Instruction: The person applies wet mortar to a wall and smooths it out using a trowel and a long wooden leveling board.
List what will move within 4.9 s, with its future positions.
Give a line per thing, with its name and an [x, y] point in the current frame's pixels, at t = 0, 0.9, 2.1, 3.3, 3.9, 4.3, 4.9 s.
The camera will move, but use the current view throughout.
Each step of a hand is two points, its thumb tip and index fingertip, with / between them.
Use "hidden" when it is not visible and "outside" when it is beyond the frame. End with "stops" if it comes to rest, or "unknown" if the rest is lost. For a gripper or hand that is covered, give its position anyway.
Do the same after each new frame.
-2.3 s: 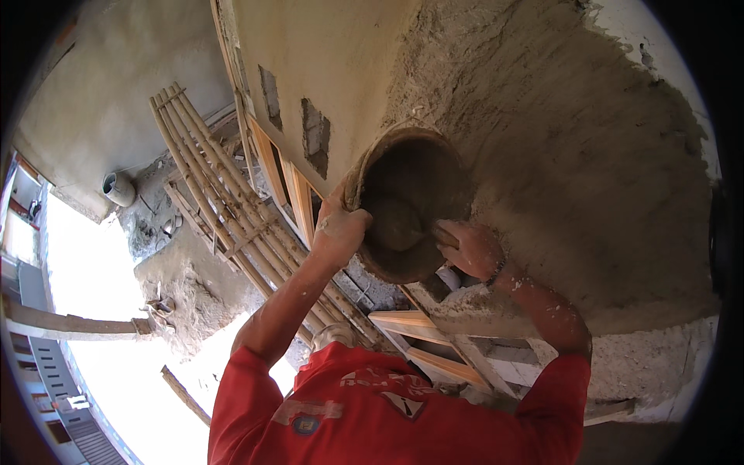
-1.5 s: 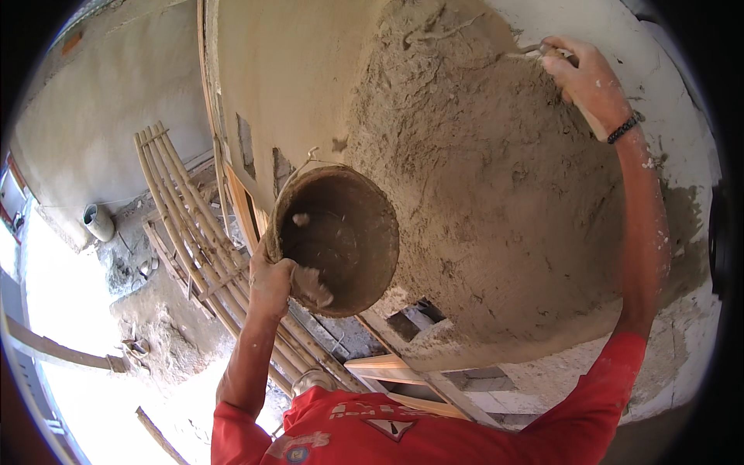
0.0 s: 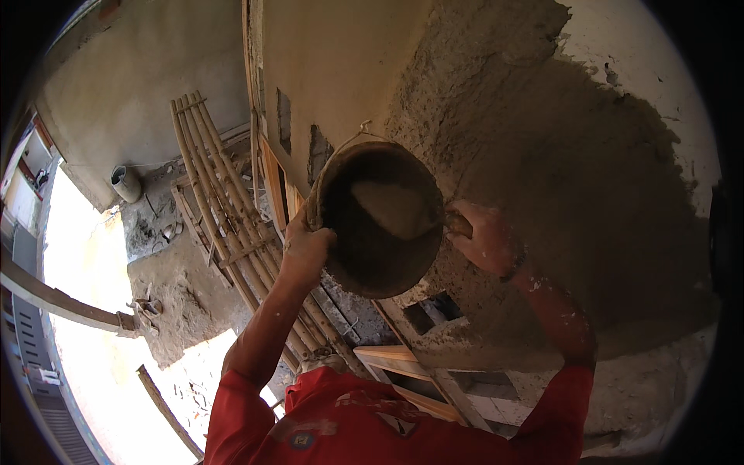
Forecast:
mortar-coated plastic bucket: [377, 219] [322, 219] [323, 246] [345, 301] [321, 299] [318, 289] [315, 293]
wooden-handled pointed trowel: [409, 213] [554, 20] [546, 27] [466, 253] [473, 191] [514, 90] [596, 58]
left hand: [332, 233]/[329, 194] [284, 246]/[278, 211] [292, 270]/[285, 239] [318, 323]/[305, 294] [295, 324]/[282, 294] [292, 314]/[280, 287] [291, 319]/[281, 292]
right hand: [454, 233]/[454, 207] [563, 28]/[566, 22] [593, 50]/[598, 38] [503, 264]/[500, 242] [524, 219]/[524, 193] [551, 113]/[556, 97] [639, 81]/[638, 57]

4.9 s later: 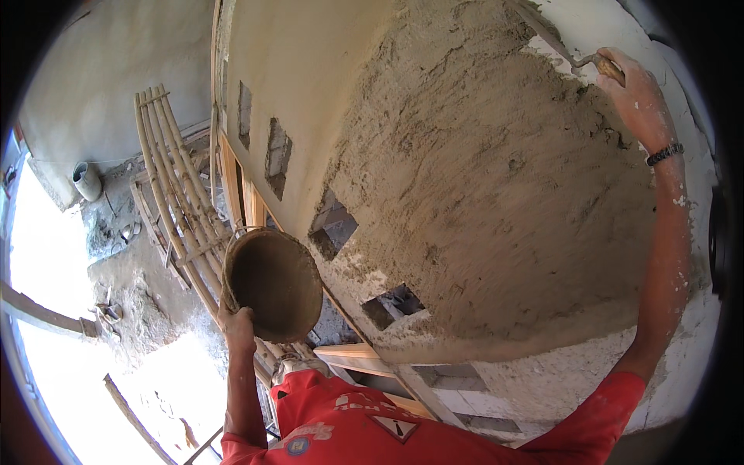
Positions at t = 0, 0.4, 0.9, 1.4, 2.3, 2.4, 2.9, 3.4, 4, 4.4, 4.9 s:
mortar-coated plastic bucket: [272, 285] [267, 301] [264, 319] [310, 293] [317, 263] [316, 260] [270, 265] [313, 263] [349, 257] [333, 245] [276, 244]
wooden-handled pointed trowel: [563, 50] [503, 106] [513, 130] [343, 273] [350, 260] [354, 254] [483, 139] [377, 254] [359, 285] [360, 248] [359, 163]
left hand: [248, 312]/[237, 284] [245, 331]/[232, 306] [245, 347]/[230, 323] [283, 317]/[273, 277] [283, 286]/[272, 251] [280, 283]/[270, 249] [239, 291]/[226, 257] [282, 283]/[275, 243] [319, 275]/[315, 232] [292, 267]/[283, 229] [236, 275]/[225, 241]
right hand: [605, 72]/[606, 51] [555, 162]/[537, 113] [539, 177]/[539, 152] [370, 282]/[363, 269] [384, 287]/[382, 261] [400, 282]/[398, 249] [496, 160]/[502, 142] [417, 263]/[409, 247] [367, 298]/[364, 283] [396, 271]/[394, 245] [454, 193]/[441, 163]

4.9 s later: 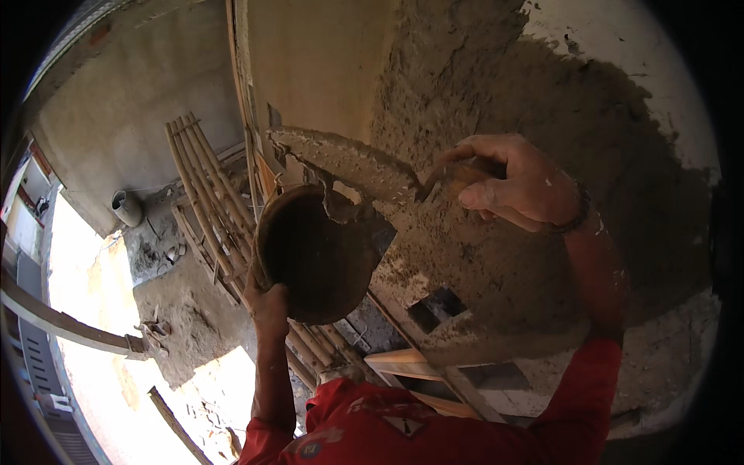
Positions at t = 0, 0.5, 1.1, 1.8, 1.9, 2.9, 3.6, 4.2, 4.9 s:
mortar-coated plastic bucket: [316, 253] [345, 274] [428, 320] [429, 309] [427, 309] [329, 301] [376, 303] [379, 302] [357, 290]
wooden-handled pointed trowel: [378, 174] [488, 190] [443, 319] [440, 327] [434, 334] [396, 295] [415, 301] [399, 328] [406, 282]
left hand: [280, 284]/[269, 254] [314, 302]/[303, 266] [393, 332]/[391, 300] [410, 329]/[414, 287] [406, 329]/[409, 288] [302, 326]/[288, 299] [345, 327]/[335, 292] [360, 326]/[359, 287] [330, 314]/[315, 281]
right hand: [465, 193]/[454, 166] [531, 223]/[524, 199] [475, 328]/[467, 314] [451, 340]/[444, 328] [438, 346]/[433, 333] [452, 312]/[446, 294] [427, 310]/[425, 299] [402, 333]/[398, 322] [462, 309]/[463, 275]

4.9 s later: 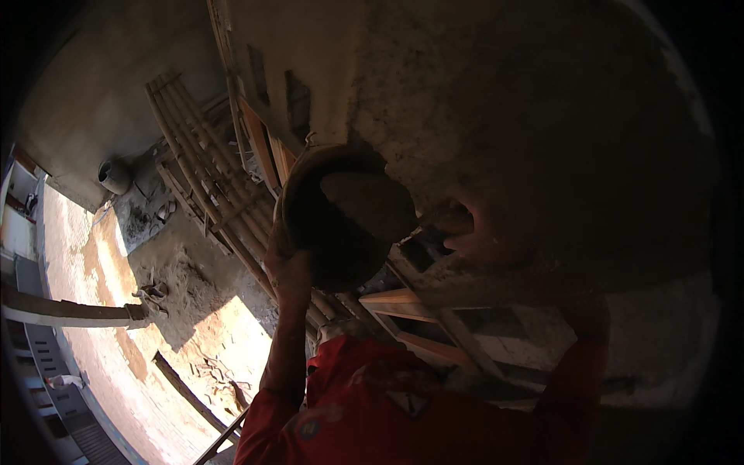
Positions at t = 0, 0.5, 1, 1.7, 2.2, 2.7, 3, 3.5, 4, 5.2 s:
mortar-coated plastic bucket: [334, 221] [319, 229] [340, 241] [347, 224] [370, 231] [372, 244] [382, 240] [390, 237] [369, 229] [309, 255]
wooden-handled pointed trowel: [386, 209] [571, 110] [382, 272] [355, 247] [389, 256] [389, 263] [414, 238] [404, 262] [379, 236] [416, 215]
left hand: [306, 250]/[288, 214] [291, 264]/[271, 222] [319, 277]/[301, 244] [311, 261]/[297, 230] [335, 252]/[329, 225] [349, 265]/[340, 233] [358, 265]/[353, 228] [359, 265]/[357, 220] [333, 263]/[317, 224] [296, 283]/[279, 258]
right hand: [451, 239]/[450, 201] [573, 126]/[580, 105] [397, 283]/[389, 279] [371, 263]/[357, 245] [407, 279]/[397, 260] [412, 281]/[407, 268] [435, 250]/[428, 233] [411, 276]/[404, 259] [405, 257]/[403, 242] [446, 236]/[445, 212]

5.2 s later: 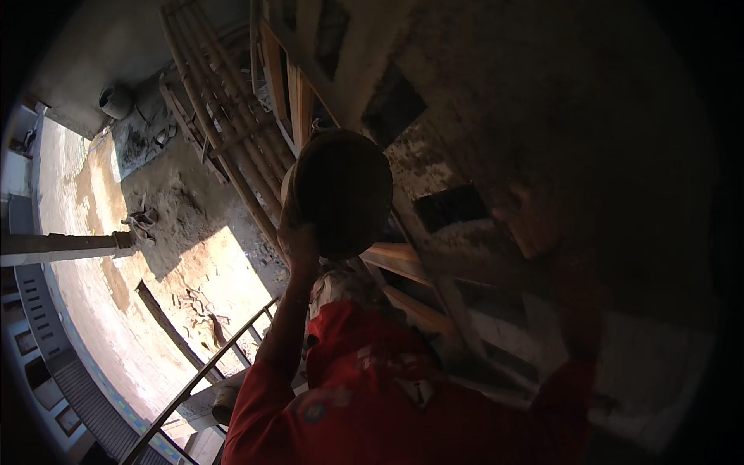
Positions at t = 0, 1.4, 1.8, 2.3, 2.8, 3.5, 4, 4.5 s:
mortar-coated plastic bucket: [338, 193] [412, 174] [425, 182] [428, 191] [432, 195] [444, 171] [426, 175] [397, 154]
wooden-handled pointed trowel: [482, 180] [430, 207] [443, 218] [448, 215] [456, 229] [478, 207] [440, 206] [412, 193]
left hand: [316, 224]/[300, 190] [356, 203]/[353, 157] [370, 207]/[368, 163] [385, 214]/[385, 171] [396, 227]/[400, 180] [396, 215]/[401, 164] [385, 222]/[399, 177] [350, 201]/[334, 152]
right hand: [512, 216]/[515, 188] [452, 222]/[439, 195] [450, 239]/[440, 206] [456, 238]/[455, 206] [453, 241]/[458, 221] [485, 205]/[489, 183] [439, 220]/[436, 199] [423, 209]/[422, 195]

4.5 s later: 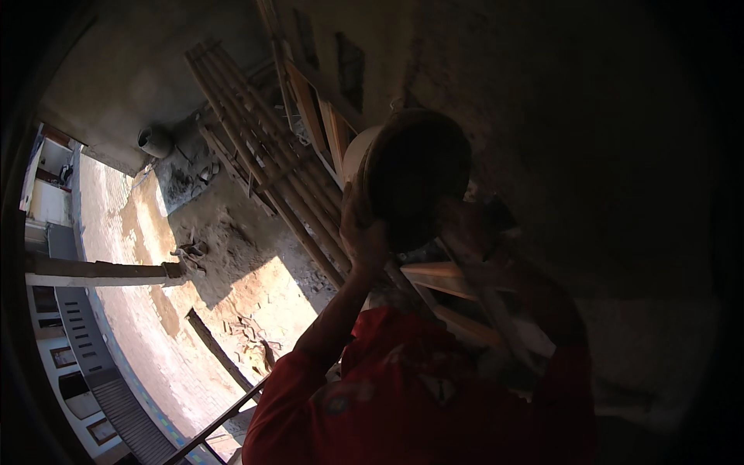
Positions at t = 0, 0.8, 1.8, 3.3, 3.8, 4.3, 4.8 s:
mortar-coated plastic bucket: [408, 178] [311, 225] [410, 181] [449, 186] [449, 179] [466, 180] [462, 172]
wooden-handled pointed trowel: [428, 209] [464, 143] [405, 211] [477, 213] [486, 213] [493, 210] [494, 212]
left hand: [374, 223]/[356, 183] [298, 258]/[278, 242] [383, 227]/[364, 199] [415, 216]/[410, 172] [424, 220]/[415, 179] [435, 219]/[430, 179] [429, 213]/[422, 170]
right hand: [439, 221]/[437, 209] [490, 142]/[489, 127] [403, 213]/[402, 207] [483, 202]/[486, 175] [503, 210]/[508, 195] [503, 204]/[507, 178] [504, 191]/[505, 167]

